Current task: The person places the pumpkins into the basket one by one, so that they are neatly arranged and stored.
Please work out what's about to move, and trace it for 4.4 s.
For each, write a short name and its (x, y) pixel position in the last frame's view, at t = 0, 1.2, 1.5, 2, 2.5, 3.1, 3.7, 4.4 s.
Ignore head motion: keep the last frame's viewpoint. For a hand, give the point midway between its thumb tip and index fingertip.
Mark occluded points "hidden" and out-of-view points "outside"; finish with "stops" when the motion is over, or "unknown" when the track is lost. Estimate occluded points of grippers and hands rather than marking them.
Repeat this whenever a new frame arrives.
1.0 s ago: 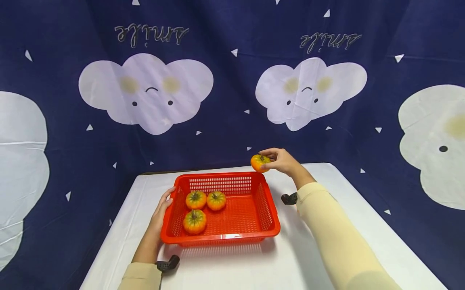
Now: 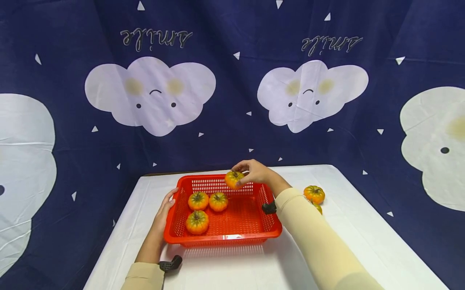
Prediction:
small orange pumpkin: (234, 180) (221, 207) (221, 213) (219, 218) (221, 218) stops
right hand: (235, 178) (222, 206) (220, 212) (219, 216) (219, 218) (220, 214) (252, 171) (315, 173)

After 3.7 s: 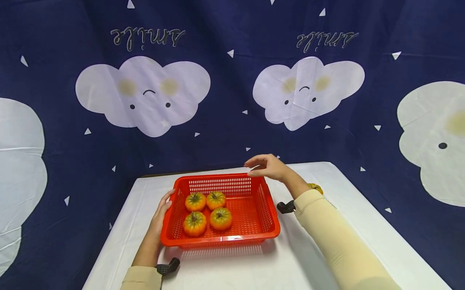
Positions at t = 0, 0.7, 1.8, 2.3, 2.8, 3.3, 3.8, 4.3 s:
small orange pumpkin: (315, 190) (315, 190) (310, 189) (297, 174) (274, 167) (259, 168) (246, 173) (245, 179)
right hand: (249, 171) (313, 171) (309, 186) (295, 172) (272, 166) (258, 168) (245, 174) (244, 180)

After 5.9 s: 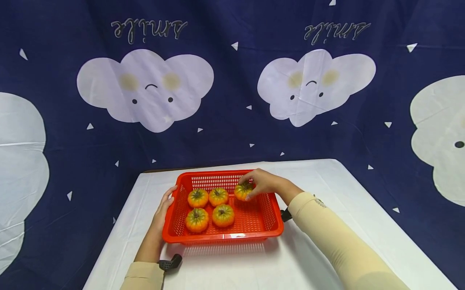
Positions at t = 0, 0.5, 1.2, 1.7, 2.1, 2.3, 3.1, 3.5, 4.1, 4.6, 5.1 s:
small orange pumpkin: (312, 208) (312, 208) (312, 208) (312, 208) (313, 207) (313, 206) (313, 201) (308, 193) (298, 178) (285, 175) (272, 177)
right hand: (243, 193) (243, 200) (251, 180) (304, 175) (315, 199) (314, 203) (312, 199) (307, 191) (298, 178) (285, 173) (272, 177)

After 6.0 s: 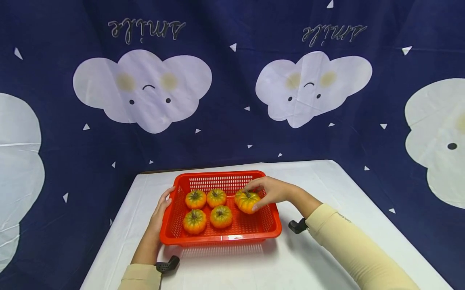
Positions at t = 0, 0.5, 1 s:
small orange pumpkin: (248, 201) (248, 217) (245, 219)
right hand: (249, 202) (246, 216) (244, 220)

